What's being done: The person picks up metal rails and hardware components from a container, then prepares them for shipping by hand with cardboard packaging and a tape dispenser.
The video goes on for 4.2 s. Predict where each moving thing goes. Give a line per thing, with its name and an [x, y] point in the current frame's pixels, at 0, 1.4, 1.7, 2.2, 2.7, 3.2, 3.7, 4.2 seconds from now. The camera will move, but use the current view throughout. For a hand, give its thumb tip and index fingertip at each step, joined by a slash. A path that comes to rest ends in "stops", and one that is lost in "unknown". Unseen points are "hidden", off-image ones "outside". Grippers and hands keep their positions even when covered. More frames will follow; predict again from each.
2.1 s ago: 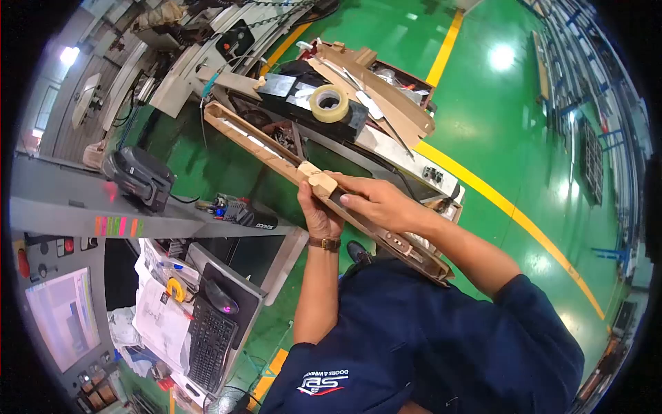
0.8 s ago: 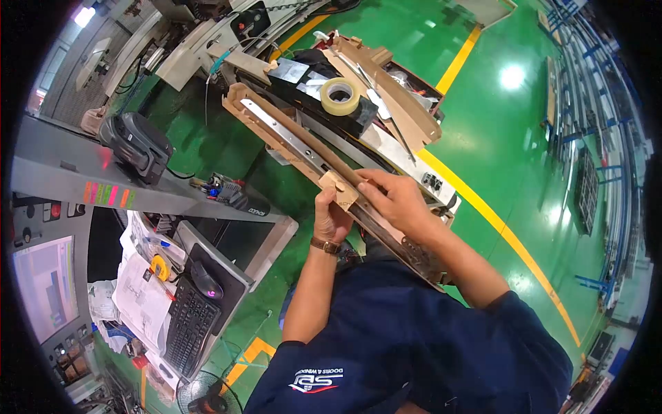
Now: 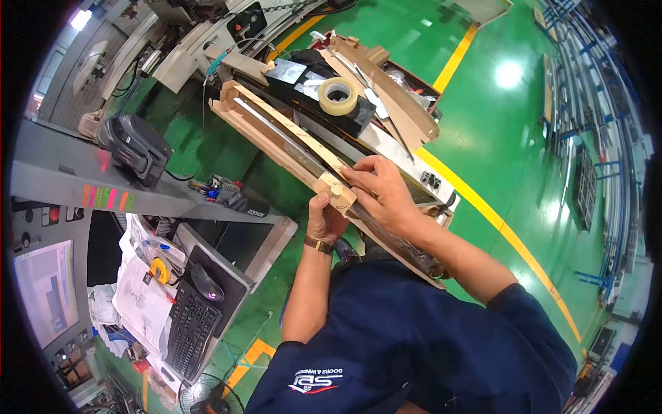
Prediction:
left hand: [325, 193]/[342, 168] [330, 188]/[337, 181] [329, 188]/[336, 182] [331, 192]/[339, 179] [335, 201]/[337, 182] [347, 204]/[361, 191] [332, 192]/[336, 179] [333, 186]/[332, 178]
right hand: [356, 189]/[346, 171] [348, 198]/[347, 188] [346, 194]/[350, 187] [344, 190]/[347, 187] [337, 196]/[341, 191] [304, 181]/[287, 144] [351, 201]/[335, 182] [377, 235]/[370, 205]

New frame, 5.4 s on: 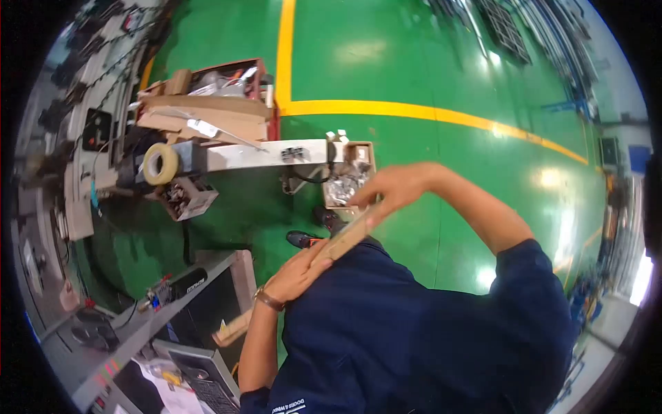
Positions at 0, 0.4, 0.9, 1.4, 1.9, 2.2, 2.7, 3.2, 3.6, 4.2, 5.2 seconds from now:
long narrow cardboard box with metal rail: [329, 252] [349, 208] [330, 205] [310, 232] [309, 234] [311, 233] [309, 236] [313, 236] [311, 238] [315, 233] [310, 233]
left hand: [331, 263]/[328, 240] [342, 242]/[328, 215] [339, 210]/[316, 189] [306, 187]/[301, 178] [292, 189]/[298, 179] [292, 194]/[308, 188] [292, 199]/[300, 187] [303, 203]/[309, 191] [298, 206]/[306, 194] [310, 212]/[315, 198] [303, 211]/[312, 198]
right hand: [373, 229]/[354, 209] [369, 170]/[356, 155] [333, 177]/[322, 167] [309, 175]/[302, 170] [318, 177]/[310, 173] [311, 178]/[306, 177] [314, 187]/[312, 178] [317, 181]/[308, 180] [320, 190]/[309, 190] [317, 184]/[314, 186] [320, 197]/[316, 188]

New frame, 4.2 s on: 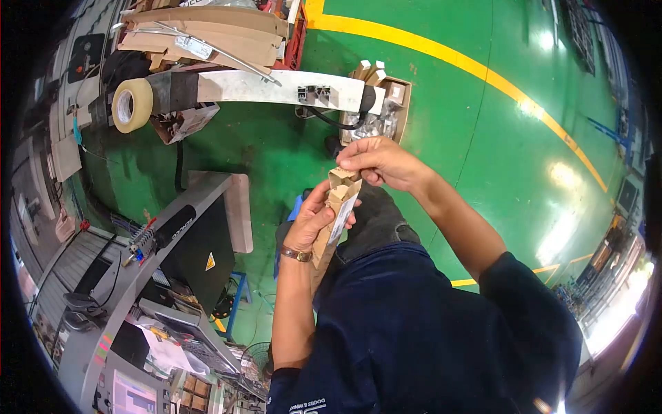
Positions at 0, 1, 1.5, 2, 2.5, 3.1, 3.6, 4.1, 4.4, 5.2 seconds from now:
long narrow cardboard box with metal rail: [329, 236] [322, 236] [322, 234] [322, 231] [332, 232] [332, 231] [336, 234] [337, 235] [336, 243] [292, 256]
left hand: [328, 210]/[337, 176] [318, 206]/[332, 173] [317, 202]/[332, 170] [314, 209]/[330, 171] [318, 233]/[342, 188] [322, 234]/[347, 192] [323, 220]/[348, 215] [338, 202]/[355, 211] [344, 200]/[363, 219] [242, 284]/[242, 270]
right hand: [345, 165]/[339, 162] [346, 187]/[342, 172] [357, 193]/[344, 184] [355, 189]/[348, 178] [363, 201]/[358, 192] [361, 200]/[358, 192] [359, 208]/[358, 198] [348, 207]/[340, 184] [341, 225]/[347, 202] [383, 174]/[383, 177]

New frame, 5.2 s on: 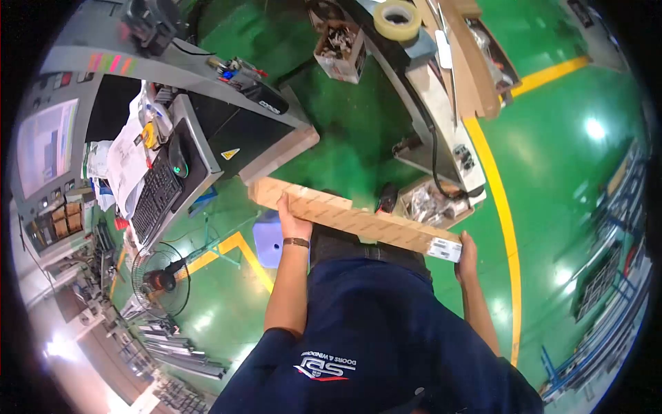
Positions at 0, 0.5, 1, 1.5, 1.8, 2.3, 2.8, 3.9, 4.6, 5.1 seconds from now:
long narrow cardboard box with metal rail: [354, 220] [381, 107] [335, 121] [463, 88] [546, 102] [529, 34] [577, 18] hidden hidden hidden
left hand: [282, 194]/[292, 187] [396, 129]/[374, 82] [240, 71]/[238, 42] [556, 92]/[531, 26] [568, 72]/[552, 11] [542, 62]/[538, 18] unknown
right hand: [460, 235]/[455, 237] [440, 203]/[428, 191] [455, 220]/[446, 226] [485, 199]/[467, 187] [478, 222]/[466, 212] [517, 181]/[513, 169] unknown

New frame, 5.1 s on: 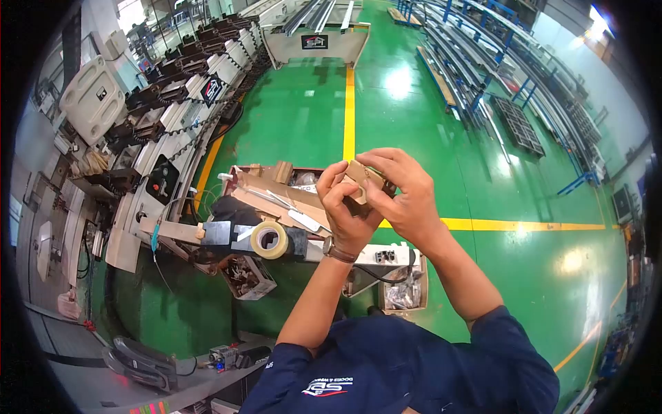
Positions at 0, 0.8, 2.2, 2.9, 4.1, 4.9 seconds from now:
long narrow cardboard box with metal rail: [362, 188] [350, 185] [338, 214] [335, 316] [299, 343] [378, 356]
roll of clear packing tape: [269, 240] [269, 240] [269, 240] [269, 240] [269, 245] [405, 318]
left hand: [388, 192]/[352, 184] [381, 187]/[337, 161] [347, 210]/[339, 195] [329, 278]/[338, 267] [279, 322]/[285, 316] [374, 336]/[369, 335]
right hand: [371, 182]/[366, 159] [351, 205]/[349, 160] [337, 199]/[350, 142] [324, 244]/[321, 218] [282, 240]/[282, 237] [384, 315]/[381, 311]

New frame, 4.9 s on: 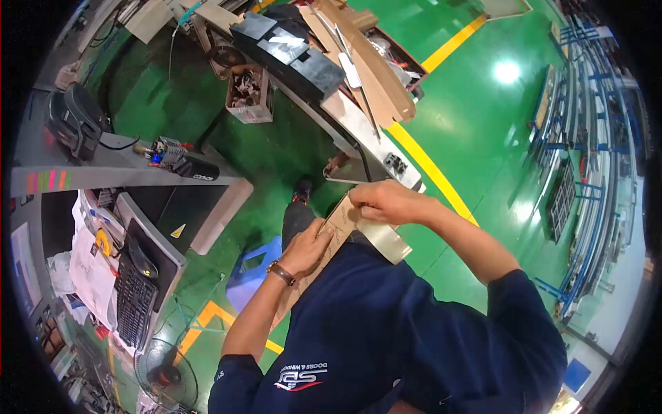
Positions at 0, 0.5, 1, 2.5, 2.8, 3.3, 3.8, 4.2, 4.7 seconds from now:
long narrow cardboard box with metal rail: [319, 254] [337, 267] [343, 253] [337, 248] [352, 257] [376, 229] [424, 284] [553, 351] [543, 381]
roll of clear packing tape: [383, 236] [400, 254] [401, 253] [413, 255] [407, 249] [397, 244] [496, 264] [565, 335] [561, 363]
left hand: [330, 228]/[325, 223] [368, 245]/[345, 243] [373, 242]/[345, 245] [362, 224]/[346, 230] [367, 235]/[368, 232] [397, 238]/[380, 218] [441, 302]/[435, 247] outside unknown
right hand: [363, 213]/[364, 205] [371, 234]/[369, 230] [390, 255]/[401, 249] [405, 248]/[405, 250] [396, 242]/[396, 238] [392, 238]/[387, 218] [482, 295]/[488, 264] [538, 373]/[550, 381] outside

